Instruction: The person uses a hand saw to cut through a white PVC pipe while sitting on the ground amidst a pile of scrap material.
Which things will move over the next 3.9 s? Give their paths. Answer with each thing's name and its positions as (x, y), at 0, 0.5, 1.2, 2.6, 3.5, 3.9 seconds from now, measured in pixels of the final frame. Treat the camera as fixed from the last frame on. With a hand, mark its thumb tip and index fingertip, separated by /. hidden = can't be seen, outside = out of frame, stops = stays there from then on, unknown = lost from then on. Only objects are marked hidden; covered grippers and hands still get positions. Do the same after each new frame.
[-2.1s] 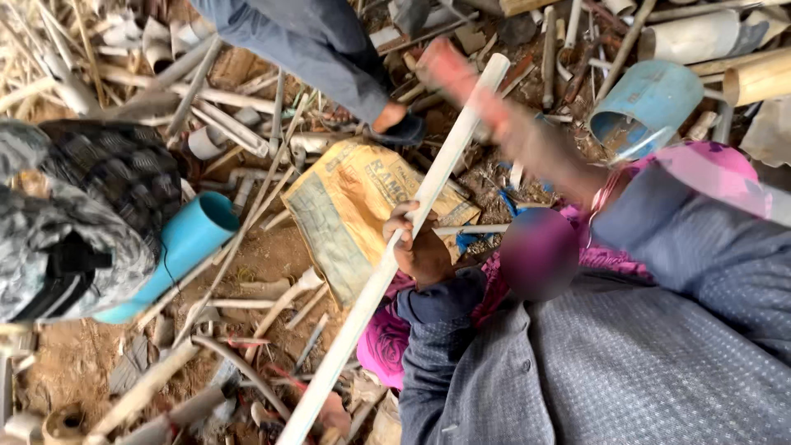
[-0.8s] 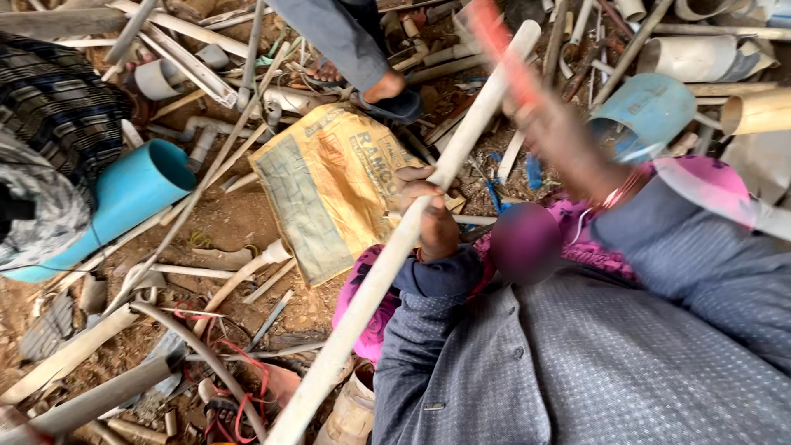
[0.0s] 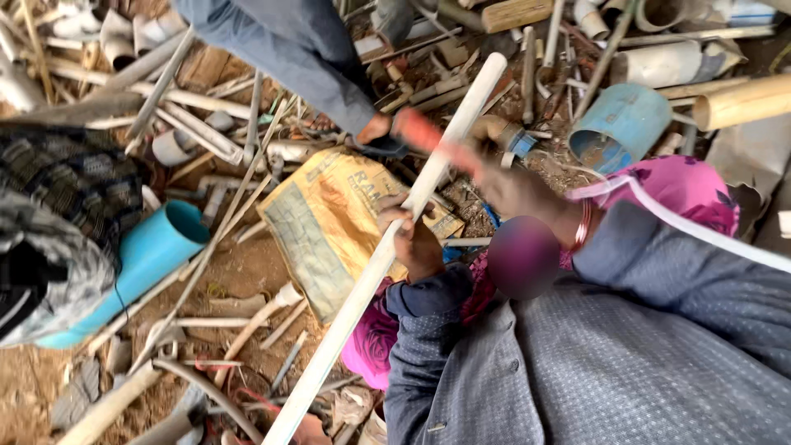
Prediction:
long white PVC pipe: (383, 256) (384, 254) (364, 252) (305, 284) (353, 312) (349, 320)
red-bladed hand saw: (455, 153) (510, 75) (528, 78) (547, 117) (462, 173) (457, 171)
left hand: (404, 225)/(406, 216) (418, 220)/(413, 213) (381, 234)/(389, 228) (351, 250)/(373, 251) (358, 317)/(380, 288) (370, 306)/(387, 285)
right hand: (476, 186)/(468, 151) (495, 116)/(490, 98) (533, 107)/(529, 59) (545, 136)/(534, 116) (483, 200)/(468, 164) (477, 194)/(463, 153)

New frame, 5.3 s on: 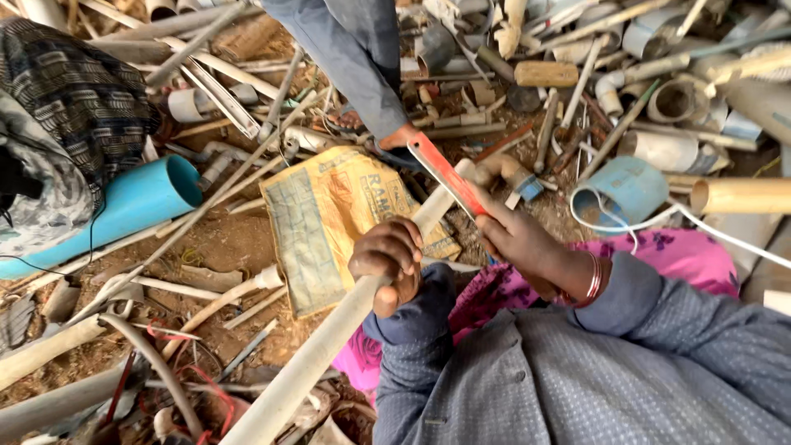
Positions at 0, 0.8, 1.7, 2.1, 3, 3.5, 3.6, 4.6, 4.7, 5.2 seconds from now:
long white PVC pipe: (355, 300) (317, 304) (357, 242) (448, 218) (420, 222) (413, 224) (417, 224) (436, 284) (417, 286) (435, 278)
red-bladed hand saw: (467, 198) (500, 181) (551, 185) (569, 181) (553, 239) (713, 224) (754, 220) (572, 201) (573, 192) (604, 205)
left hand: (387, 295)/(395, 277) (320, 307)/(350, 293) (355, 223)/(394, 229) (399, 203)/(417, 210) (404, 217)/(417, 218) (401, 216)/(416, 218) (406, 214)/(420, 217) (425, 259)/(436, 254) (407, 269)/(418, 263) (454, 251)/(445, 237)
right hand: (483, 215)/(472, 179) (506, 197)/(502, 160) (586, 164)/(538, 156) (623, 196)/(550, 142) (569, 260)/(534, 218) (722, 223)/(696, 208) (727, 187)/(711, 175) (569, 197)/(566, 196) (575, 194)/(568, 192) (604, 195)/(592, 188)

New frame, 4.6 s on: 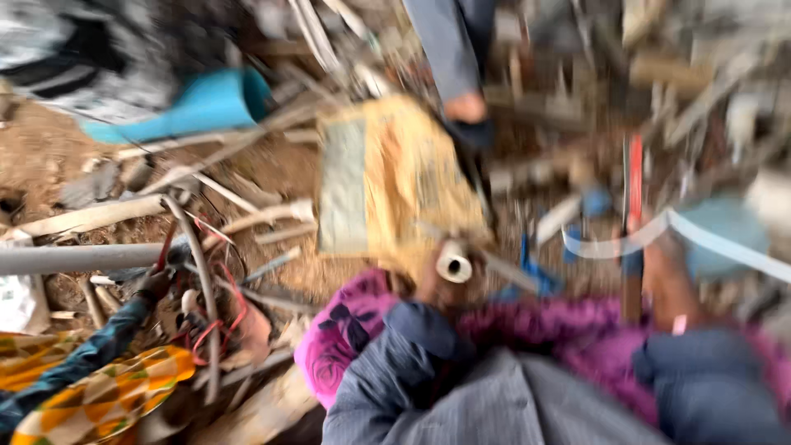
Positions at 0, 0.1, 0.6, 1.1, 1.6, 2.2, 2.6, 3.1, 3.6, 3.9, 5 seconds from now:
long white PVC pipe: (452, 261) (431, 257) (445, 260) (429, 244) (412, 245) (380, 256) (372, 260) (380, 259) (393, 256) (398, 255) (387, 264)
red-bladed hand saw: (634, 222) (639, 214) (665, 241) (656, 249) (616, 239) (535, 221) (484, 220) (442, 236) (433, 246) (454, 230) (575, 212)
left hand: (450, 234)/(462, 232) (427, 238)/(440, 236) (473, 240)/(472, 222) (422, 251)/(407, 233) (343, 272)/(370, 265) (305, 280)/(342, 266) (318, 329)/(349, 297) (355, 320)/(365, 286) (361, 314)/(373, 287) (382, 302)/(388, 278) (297, 309)/(326, 295)
right hand: (631, 218)/(630, 214) (639, 217)/(633, 211) (670, 231)/(660, 218) (659, 232)/(654, 234) (612, 240)/(608, 237) (538, 250)/(533, 209) (492, 244)/(493, 204) (451, 264)/(445, 227) (456, 265)/(448, 223) (467, 253)/(463, 219) (566, 204)/(561, 198)

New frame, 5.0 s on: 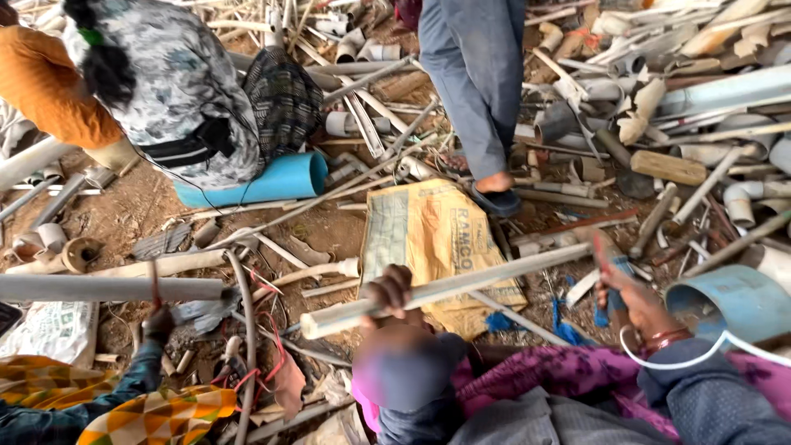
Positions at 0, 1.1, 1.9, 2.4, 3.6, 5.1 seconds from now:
long white PVC pipe: (442, 288) (356, 296) (351, 325) (330, 343) (465, 310) (450, 317)
red-bladed hand saw: (608, 278) (634, 246) (777, 413) (547, 284) (530, 298) (539, 300)
left hand: (364, 320)/(387, 314) (463, 258)/(476, 273) (379, 276)/(398, 272) (386, 270)/(408, 271) (491, 292)/(488, 294) (446, 296)/(479, 294)
right hand: (598, 270)/(593, 265) (637, 238)/(622, 225) outside/(768, 388) (560, 310)/(545, 278) (545, 322)/(543, 304) (542, 312)/(543, 282)

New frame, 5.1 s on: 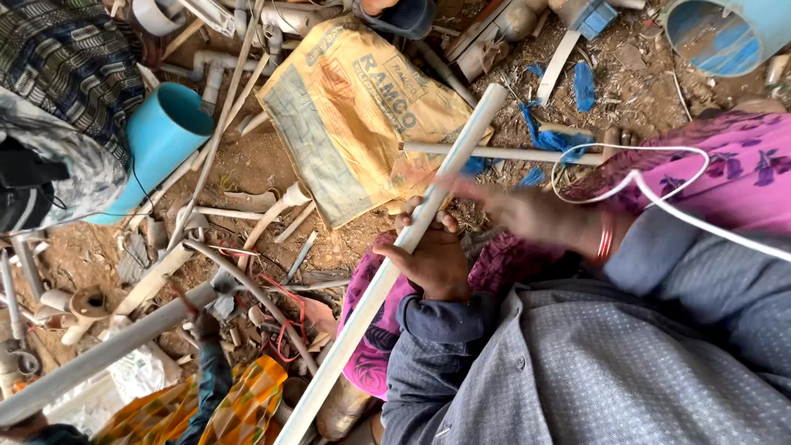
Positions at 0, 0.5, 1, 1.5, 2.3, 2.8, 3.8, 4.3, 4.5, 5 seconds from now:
long white PVC pipe: (388, 272) (383, 281) (382, 271) (380, 272) (375, 226) (364, 254) (378, 252) (381, 248) (380, 251) (372, 268)
red-bladed hand saw: (476, 192) (512, 115) (465, 183) (471, 162) (598, 62) (541, 74) (519, 97) (490, 123) (459, 168) (506, 111)
left hand: (374, 252)/(409, 222) (375, 247)/(414, 220) (370, 245)/(406, 222) (368, 246)/(405, 223) (331, 260)/(351, 228) (354, 252)/(366, 247) (361, 246)/(375, 244) (361, 242)/(376, 239) (364, 244)/(379, 239) (369, 247)/(385, 244)
right hand: (487, 200)/(470, 170) (511, 155)/(504, 122) (488, 207)/(477, 173) (496, 184)/(473, 150) (579, 67)/(572, 53) (552, 97)/(547, 60) (523, 128)/(512, 90) (500, 154)/(487, 144) (483, 191)/(487, 199) (508, 142)/(505, 150)

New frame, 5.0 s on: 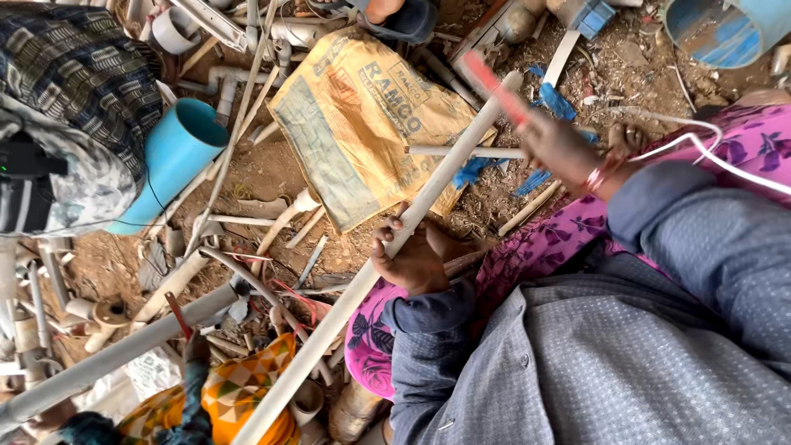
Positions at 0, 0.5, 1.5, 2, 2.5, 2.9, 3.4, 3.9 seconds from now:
long white PVC pipe: (378, 262) (384, 250) (389, 263) (389, 269) (394, 248) (412, 225) (415, 219) (419, 213)
red-bladed hand saw: (510, 106) (517, 107) (452, 194) (466, 163) (503, 120) (483, 147) (492, 135) (489, 134)
left hand: (375, 242)/(391, 238) (377, 231)/(392, 228) (410, 221)/(414, 216) (412, 226)/(417, 224) (389, 225)/(408, 223) (374, 230)/(403, 220) (370, 232)/(401, 218) (369, 235)/(401, 217)
right hand: (514, 137)/(511, 145) (520, 140)/(514, 131) (479, 210)/(464, 192) (488, 181)/(473, 149) (507, 150)/(502, 125) (501, 165)/(483, 144) (507, 156)/(494, 129) (502, 154)/(491, 133)

